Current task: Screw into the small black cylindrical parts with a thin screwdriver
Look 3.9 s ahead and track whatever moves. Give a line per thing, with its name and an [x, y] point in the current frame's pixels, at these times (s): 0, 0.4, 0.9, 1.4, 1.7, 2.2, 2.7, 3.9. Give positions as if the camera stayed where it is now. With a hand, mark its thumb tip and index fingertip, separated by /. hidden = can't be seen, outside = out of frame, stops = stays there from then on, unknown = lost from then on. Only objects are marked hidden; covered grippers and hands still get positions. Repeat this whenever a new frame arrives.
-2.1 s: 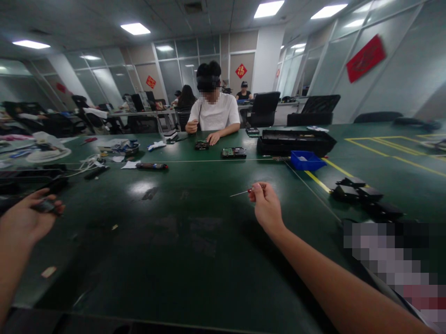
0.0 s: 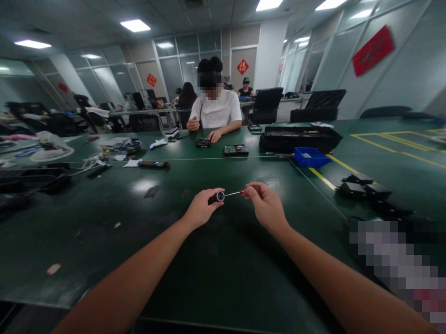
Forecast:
black cylindrical part with silver rim: [217, 197] [218, 199] [219, 200] [219, 200] [219, 198] [221, 202] stops
left hand: [221, 203]/[225, 191] [222, 204]/[226, 192] [224, 206]/[227, 194] [223, 206]/[227, 194] [224, 204]/[228, 192] [225, 208]/[229, 196] [225, 209]/[229, 198] [229, 207]/[228, 204]
right hand: [247, 186]/[244, 187] [245, 186]/[244, 191] [244, 192]/[242, 194] [245, 189]/[240, 190] [249, 185]/[246, 188] [257, 182]/[253, 188] [251, 185]/[248, 192] [252, 185]/[249, 191]

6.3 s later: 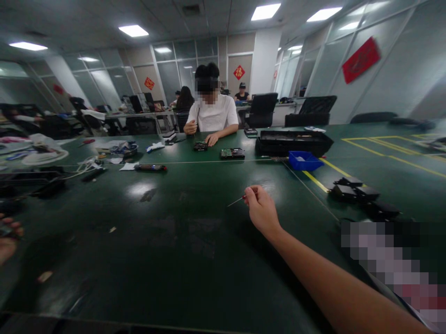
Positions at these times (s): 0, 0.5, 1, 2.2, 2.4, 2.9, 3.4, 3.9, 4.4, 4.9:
black cylindrical part with silver rim: hidden hidden [44, 204] [219, 205] [215, 204] stops

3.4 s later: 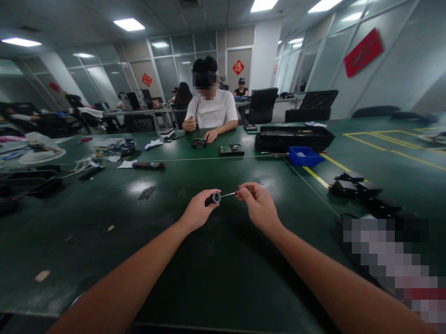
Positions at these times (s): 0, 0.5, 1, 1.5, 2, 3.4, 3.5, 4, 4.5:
right hand: [241, 187]/[239, 188] [238, 186]/[242, 198] [241, 188]/[237, 193] [242, 185]/[239, 188] [249, 182]/[246, 187] [250, 183]/[244, 190] [252, 183]/[247, 190] [249, 183]/[244, 188] [242, 184]/[239, 190]

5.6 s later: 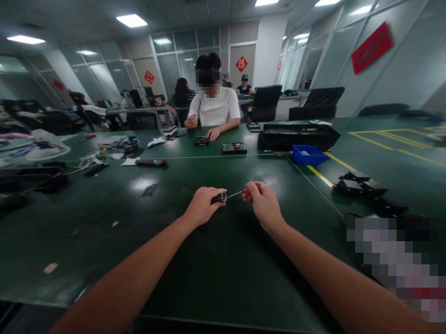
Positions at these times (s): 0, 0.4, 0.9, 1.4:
thin screwdriver: [240, 192] [242, 192] [247, 188] [249, 186]
black cylindrical part with silver rim: [220, 198] [221, 198] [215, 190] [227, 202]
left hand: [224, 204]/[227, 192] [224, 205]/[227, 192] [219, 195]/[220, 182] [234, 207]/[234, 200]
right hand: [248, 181]/[245, 187] [253, 181]/[249, 187] [259, 178]/[254, 182] [260, 178]/[255, 181]

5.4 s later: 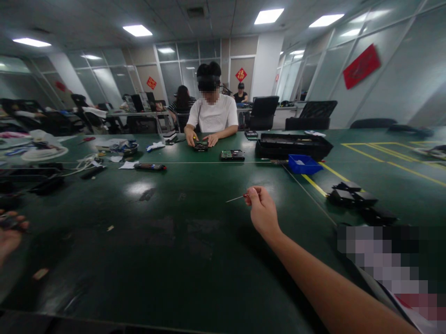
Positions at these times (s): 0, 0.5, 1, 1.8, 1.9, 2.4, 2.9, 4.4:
black cylindrical part with silver rim: hidden hidden [44, 206] [188, 189] [202, 195] [213, 206] [214, 205] [215, 201]
right hand: [251, 187]/[247, 191] [251, 187]/[246, 191] [251, 187]/[247, 191] [246, 188]/[242, 195] [243, 190]/[241, 197] [241, 192]/[239, 197] [241, 192]/[237, 194] [247, 187]/[241, 192]

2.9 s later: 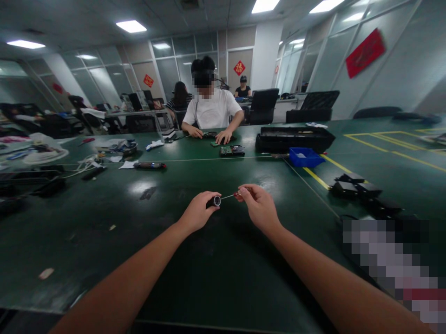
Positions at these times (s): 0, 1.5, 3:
black cylindrical part with silver rim: [215, 201] [215, 198] [209, 189]
left hand: [217, 207]/[222, 196] [220, 204]/[223, 191] [216, 190]/[215, 184]

